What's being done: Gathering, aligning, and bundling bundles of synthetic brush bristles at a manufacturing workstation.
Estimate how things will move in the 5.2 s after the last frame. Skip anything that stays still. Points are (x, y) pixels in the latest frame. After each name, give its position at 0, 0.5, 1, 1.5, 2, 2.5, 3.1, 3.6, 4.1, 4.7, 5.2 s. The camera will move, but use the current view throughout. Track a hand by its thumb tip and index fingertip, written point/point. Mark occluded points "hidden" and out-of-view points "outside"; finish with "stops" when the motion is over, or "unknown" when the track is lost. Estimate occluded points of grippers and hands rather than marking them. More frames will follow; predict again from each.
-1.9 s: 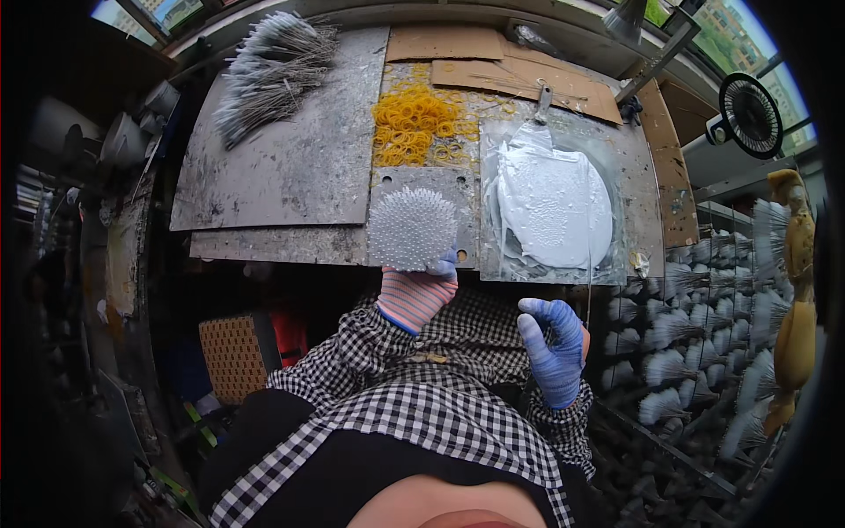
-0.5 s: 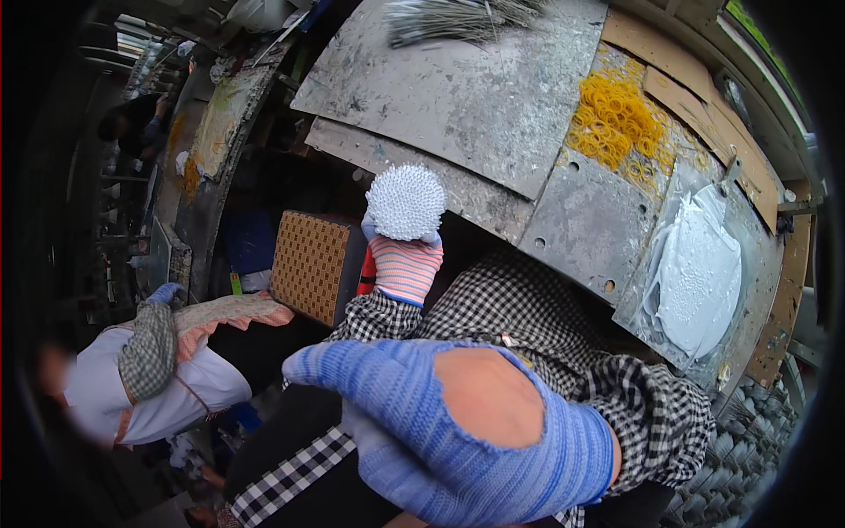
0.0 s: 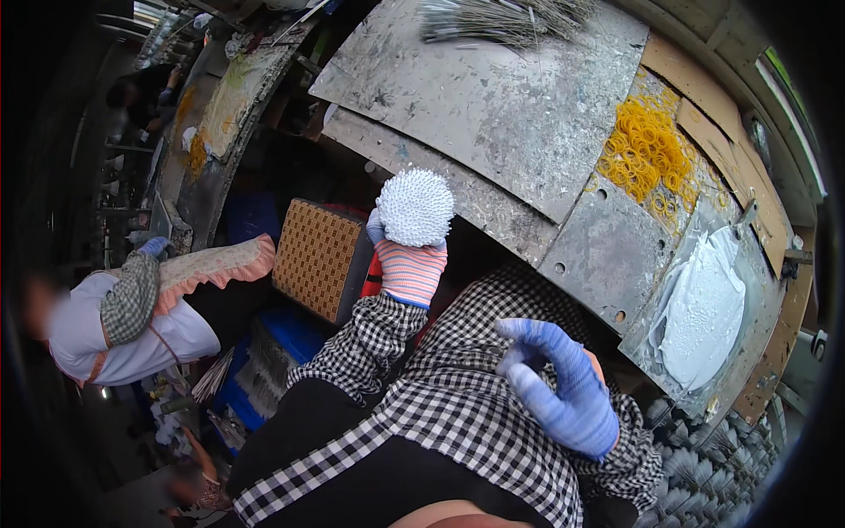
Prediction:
rubber-banded bundle of white-tipped bristles: (415, 209) (412, 207) (395, 212) (392, 213) (415, 219) (468, 212) (538, 210) (534, 234) (546, 228) (557, 227) (580, 232)
left hand: (371, 209)/(397, 190) (369, 209)/(393, 189) (343, 206)/(386, 179) (334, 203)/(388, 175) (367, 195)/(415, 173) (481, 210)/(476, 153) (551, 210)/(559, 182) (538, 198)/(557, 209) (549, 225)/(570, 222) (548, 224)/(570, 214) (579, 273)/(618, 178)
right hand: (518, 372)/(510, 323) (530, 338)/(522, 317) (526, 342)/(518, 323) (526, 349)/(519, 329) (574, 313)/(567, 289) (533, 236)/(537, 218) (557, 254)/(568, 236) (555, 237)/(557, 230) (553, 254)/(569, 227) (564, 282)/(559, 270) (580, 283)/(586, 267)

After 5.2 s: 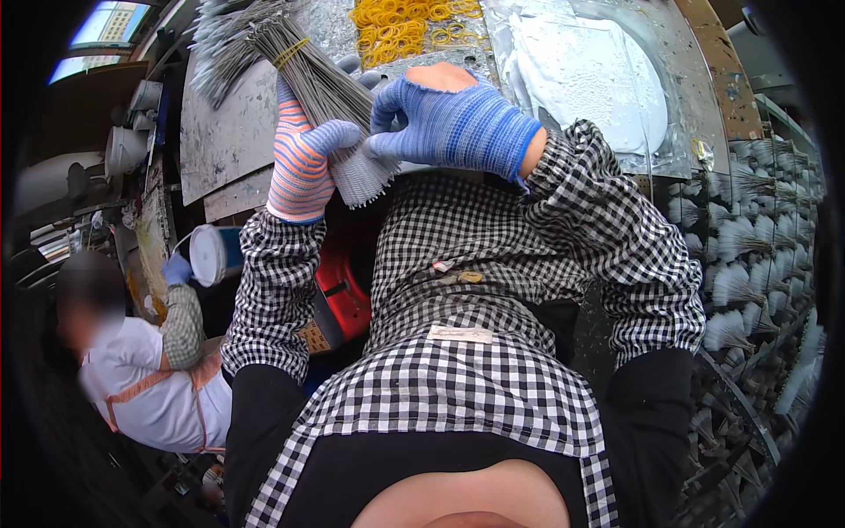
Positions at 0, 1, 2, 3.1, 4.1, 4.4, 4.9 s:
rubber-banded bundle of white-tipped bristles: (333, 112) (473, 30) (616, 93) (282, 117) (266, 158) (259, 158) (292, 156)
left hand: (355, 136)/(327, 54) (489, 55)/outside (609, 75)/(633, 70) (232, 135)/(262, 95) (229, 181)/(245, 151) (224, 174)/(242, 136) (241, 157)/(281, 119)
right hand: (382, 141)/(387, 127) (495, 73)/(496, 60) (576, 97)/(581, 83) (510, 194)/(511, 177) (439, 247)/(436, 231) (440, 245)/(435, 230) (438, 128)/(434, 117)

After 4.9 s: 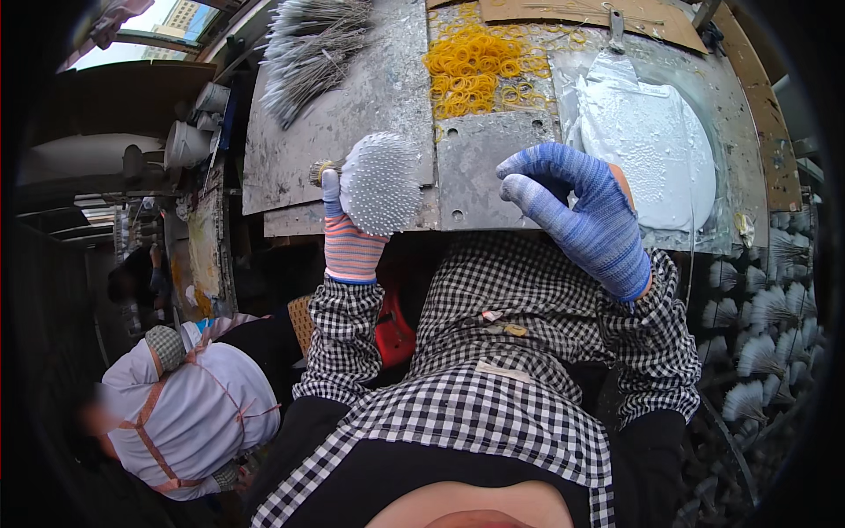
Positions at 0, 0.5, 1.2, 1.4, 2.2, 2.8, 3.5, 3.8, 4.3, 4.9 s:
rubber-banded bundle of white-tipped bristles: (372, 182) (373, 182) (395, 187) (411, 176) (465, 150) (525, 138) (691, 152) (683, 158) (682, 160) (613, 137)
left hand: (324, 174)/(366, 146) (317, 175)/(362, 147) (397, 166)/(392, 137) (414, 162)/(414, 128) (479, 119)/(493, 98) (575, 99)/(568, 82) (684, 173)/(705, 165) (675, 150)/(690, 155) (676, 153)/(697, 159) (681, 108)/(676, 87)
right hand: (514, 185)/(511, 173) (524, 205)/(519, 194) (514, 201)/(511, 188) (497, 214)/(494, 198) (519, 201)/(517, 187) (557, 183)/(563, 167) (638, 163)/(642, 143) (634, 165)/(639, 146) (639, 166)/(643, 149) (650, 146)/(653, 137)

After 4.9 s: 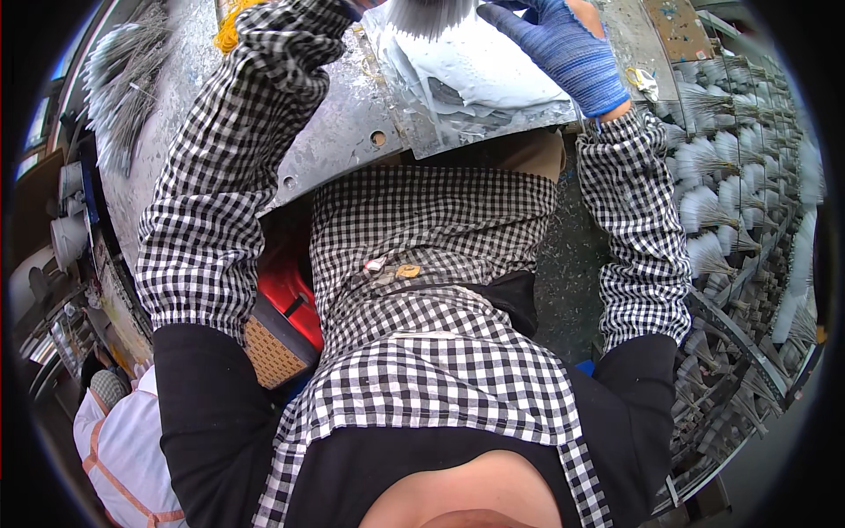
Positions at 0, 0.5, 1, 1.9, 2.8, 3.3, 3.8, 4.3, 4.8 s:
rubber-banded bundle of white-tipped bristles: (430, 13) (422, 16) (437, 19) (539, 20) (209, 144) (213, 161) (207, 165) (186, 176) (183, 163)
left hand: outside outside outside (534, 24)/(556, 11) (170, 171)/(187, 138) (179, 188)/(190, 163) (169, 195)/(184, 170) (141, 200)/(156, 164) (199, 167)/(172, 99)
right hand: (488, 7)/outside (462, 20)/(473, 9) (474, 13)/(484, 4) (473, 55)/(496, 36) (390, 163)/(384, 139) (345, 193)/(336, 170) (343, 195)/(335, 176) (312, 173)/(304, 149) (228, 176)/(225, 129)

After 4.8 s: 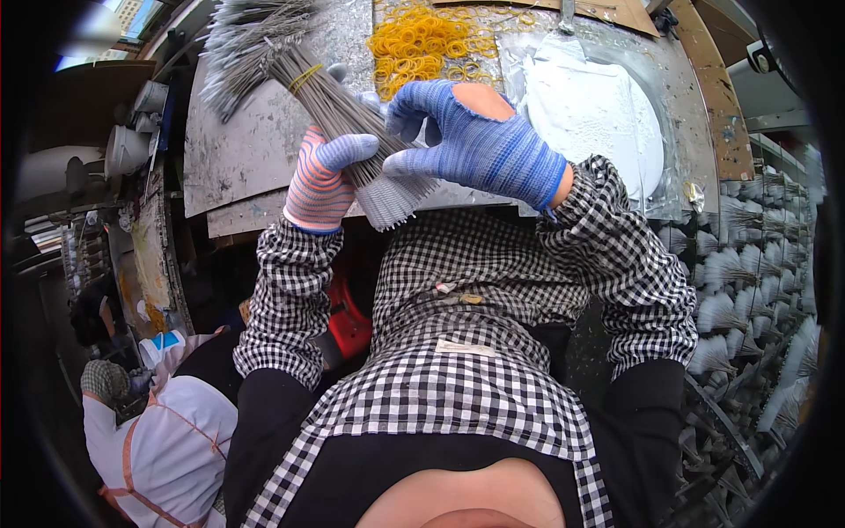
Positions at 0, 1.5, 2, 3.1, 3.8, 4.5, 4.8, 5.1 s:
rubber-banded bundle of white-tipped bristles: (350, 132) (434, 111) (582, 88) (623, 147) (391, 128) outside outside outside
left hand: (367, 143)/(343, 74) (441, 120)/(451, 59) (624, 119)/(645, 79) (607, 118)/(627, 116) (391, 95)/(400, 78) outside outside unknown
right hand: (396, 162)/(402, 125) (472, 145)/(468, 125) (584, 128)/(588, 104) (580, 140)/(585, 119) outside outside outside unknown

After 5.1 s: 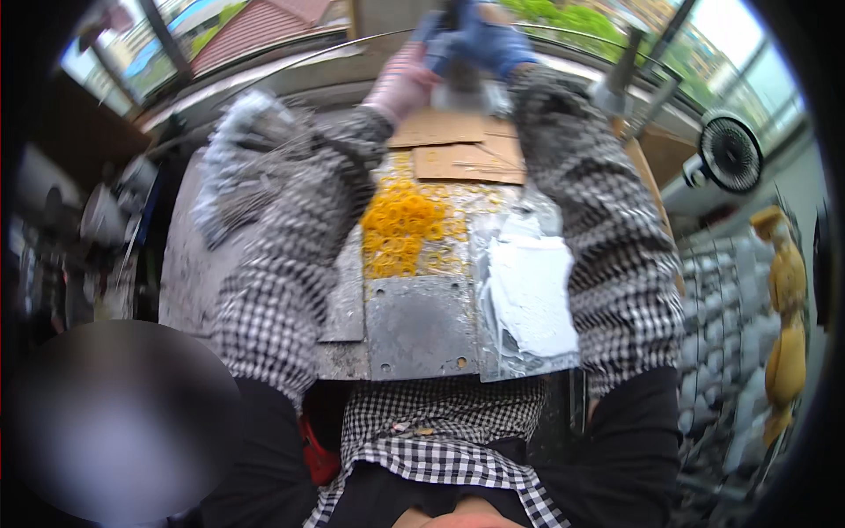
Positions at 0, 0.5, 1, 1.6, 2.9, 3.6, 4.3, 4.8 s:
rubber-banded bundle of white-tipped bristles: (458, 59) (553, 55) (553, 55) (553, 55) (553, 55) (553, 55) hidden hidden
loose bunch of white-tipped bristles: hidden (253, 202) (249, 211) (249, 207) (239, 241) (372, 283) (404, 338) (378, 297)
left hand: (435, 73)/(447, 31) (285, 249)/(285, 209) (263, 221)/(259, 191) (269, 218)/(265, 187) (262, 248)/(255, 222) (405, 279)/(392, 249) (443, 308)/(438, 271) (422, 302)/(417, 268)
right hand: (446, 24)/outside (447, 76)/(456, 45) (330, 236)/(337, 232) (273, 170)/(260, 168) (316, 257)/(324, 218) (394, 321)/(392, 235) (317, 349)/(289, 267) (392, 339)/(402, 224)

